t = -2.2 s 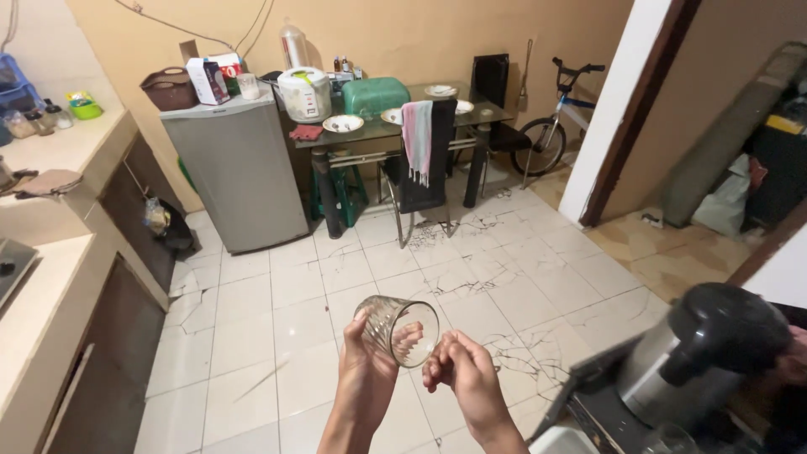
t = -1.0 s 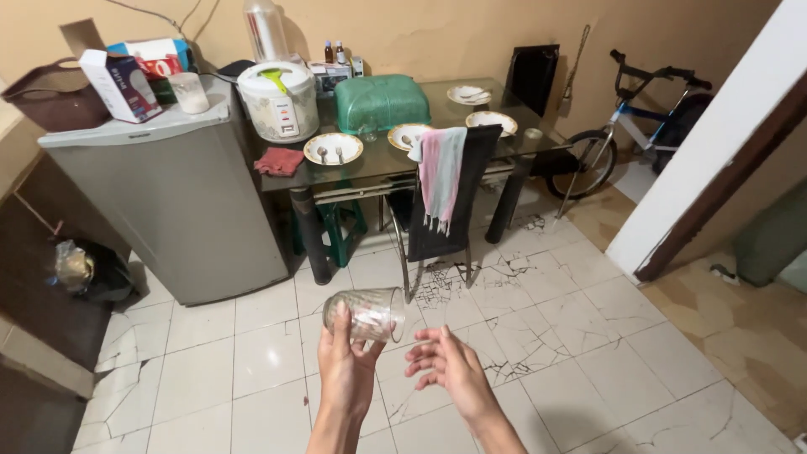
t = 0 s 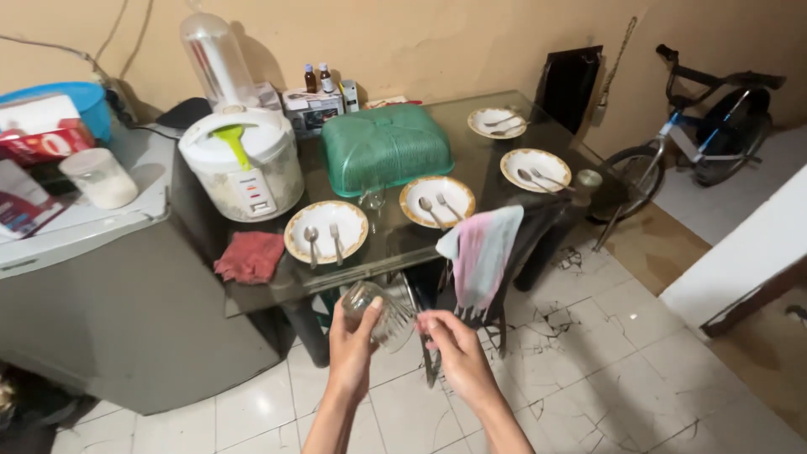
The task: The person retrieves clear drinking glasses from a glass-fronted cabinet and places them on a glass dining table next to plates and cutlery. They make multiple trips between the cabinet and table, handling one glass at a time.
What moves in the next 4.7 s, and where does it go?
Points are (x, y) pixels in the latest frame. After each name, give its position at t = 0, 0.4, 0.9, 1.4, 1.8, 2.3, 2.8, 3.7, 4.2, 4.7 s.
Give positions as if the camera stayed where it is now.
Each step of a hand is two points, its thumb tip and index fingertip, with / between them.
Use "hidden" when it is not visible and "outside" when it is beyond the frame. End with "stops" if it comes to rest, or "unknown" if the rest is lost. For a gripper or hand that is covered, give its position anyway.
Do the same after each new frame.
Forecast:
ribbed clear glass tumbler: (377, 315) (403, 227) (442, 170) (488, 153) (484, 168) (473, 181) (471, 186) (471, 175) (465, 180) (465, 183)
left hand: (376, 306)/(367, 288) (419, 213)/(399, 191) (456, 152)/(441, 132) (466, 121)/(470, 125) (470, 155)/(472, 151) (466, 165)/(470, 163) (464, 170)/(467, 168) (462, 161)/(469, 155) (465, 160)/(466, 148) (464, 169)/(464, 154)
right hand: (431, 324)/(417, 320) (419, 234)/(424, 202) (436, 173)/(445, 147) (482, 142)/(495, 133) (483, 157)/(491, 144) (476, 168)/(480, 153) (472, 172)/(477, 158) (474, 153)/(482, 153) (477, 144)/(476, 168) (479, 153)/(474, 173)

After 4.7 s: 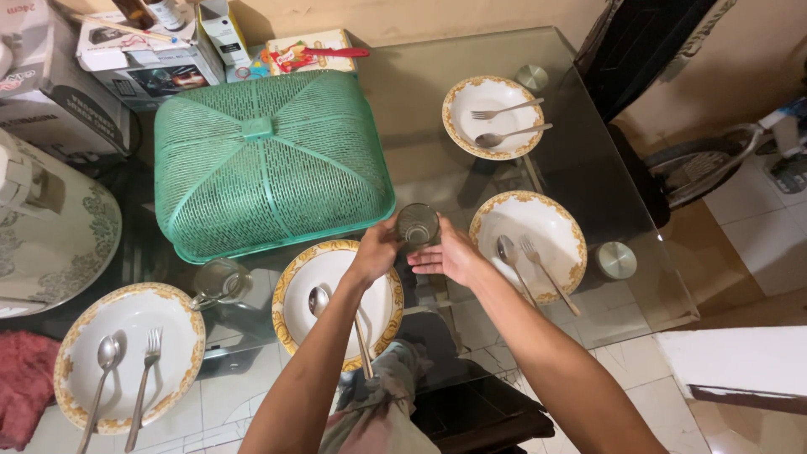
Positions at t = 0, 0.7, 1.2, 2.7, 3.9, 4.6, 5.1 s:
left hand: (401, 247)/(409, 212) (405, 246)/(411, 227) (405, 249)/(410, 232) (375, 252)/(379, 246) outside outside unknown
right hand: (439, 209)/(426, 233) (435, 216)/(419, 241) (433, 217)/(417, 243) (429, 254)/(431, 263) outside unknown

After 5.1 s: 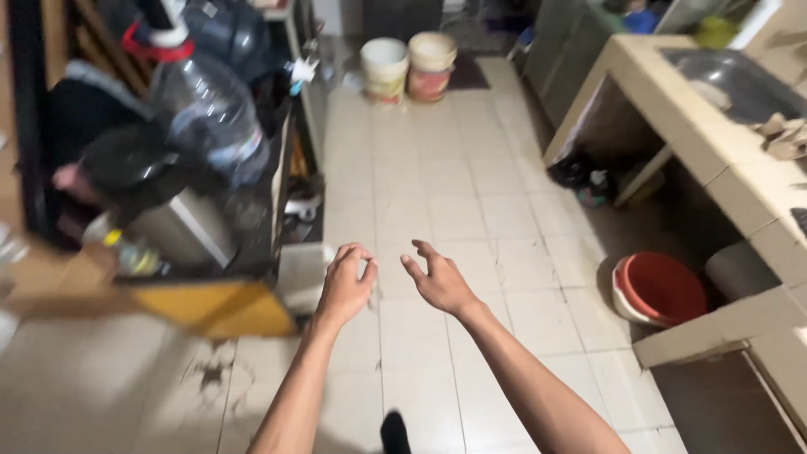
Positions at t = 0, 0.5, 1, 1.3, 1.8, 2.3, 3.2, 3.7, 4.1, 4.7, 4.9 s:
left hand: (374, 265)/(372, 262) (398, 174)/(395, 173) (399, 84)/(388, 79) (396, 51)/(385, 52) outside outside outside outside outside outside outside
right hand: (404, 258)/(415, 247) (433, 160)/(444, 152) (434, 78)/(439, 74) (424, 47)/(427, 46) outside outside outside outside outside outside outside

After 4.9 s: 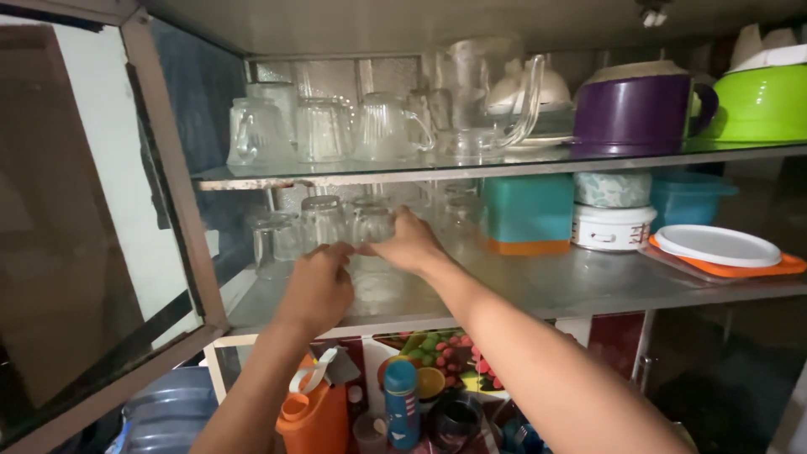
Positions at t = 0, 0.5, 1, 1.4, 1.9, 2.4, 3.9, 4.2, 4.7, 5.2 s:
clear glass mug with handle: (372, 226) (397, 234) (456, 251) (481, 274) outside outside hidden hidden hidden hidden
left hand: (336, 271)/(354, 256) (330, 285)/(347, 271) (326, 326)/(357, 300) (340, 353)/(360, 310) outside unknown
right hand: (357, 247)/(391, 224) (352, 238)/(393, 217) (450, 246)/(456, 251) (489, 260)/(476, 280) outside unknown

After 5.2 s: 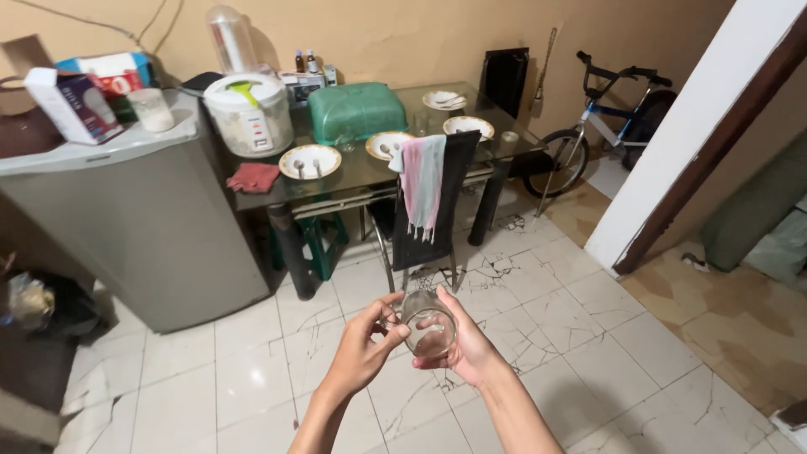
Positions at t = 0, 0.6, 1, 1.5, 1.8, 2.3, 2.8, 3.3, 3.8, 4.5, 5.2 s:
clear glass mug with handle: (427, 325) (441, 195) (470, 143) (477, 110) (474, 96) (466, 90) (453, 96) (441, 110) stops
left hand: (409, 329)/(391, 333) (424, 191)/(415, 203) (454, 142)/(452, 157) (465, 110)/(462, 127) (463, 98)/(459, 112) (455, 93)/(455, 101) (443, 97)/(439, 103) (435, 112)/(430, 119) (433, 118)/(428, 125) (433, 120)/(428, 128) (444, 119)/(433, 129)
right hand: (446, 289)/(418, 326) (458, 206)/(440, 213) (478, 161)/(482, 150) (475, 121)/(486, 104) (468, 105)/(480, 89) (463, 100)/(470, 87) (454, 107)/(453, 95) (442, 119)/(437, 107) (442, 121)/(437, 112) (441, 120)/(436, 111) (451, 110)/(448, 97)

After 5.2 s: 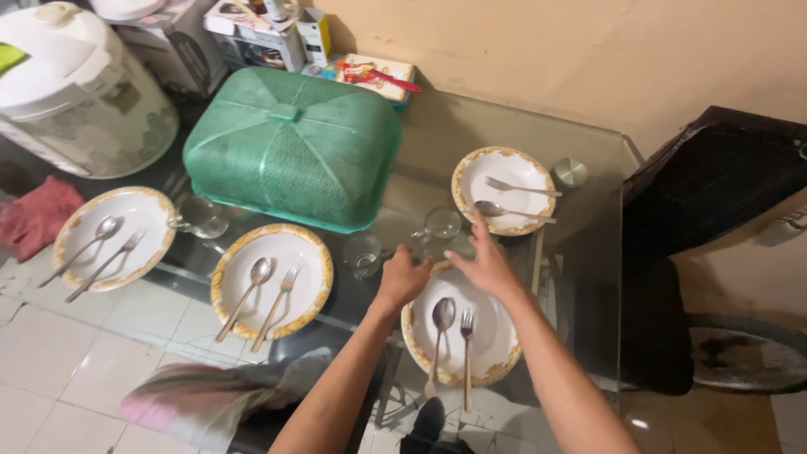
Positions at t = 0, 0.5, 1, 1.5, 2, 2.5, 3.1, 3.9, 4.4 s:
left hand: (433, 258)/(415, 254) (258, 349)/(236, 322) outside outside outside unknown
right hand: (449, 258)/(476, 213) (278, 360)/(298, 278) outside outside outside unknown

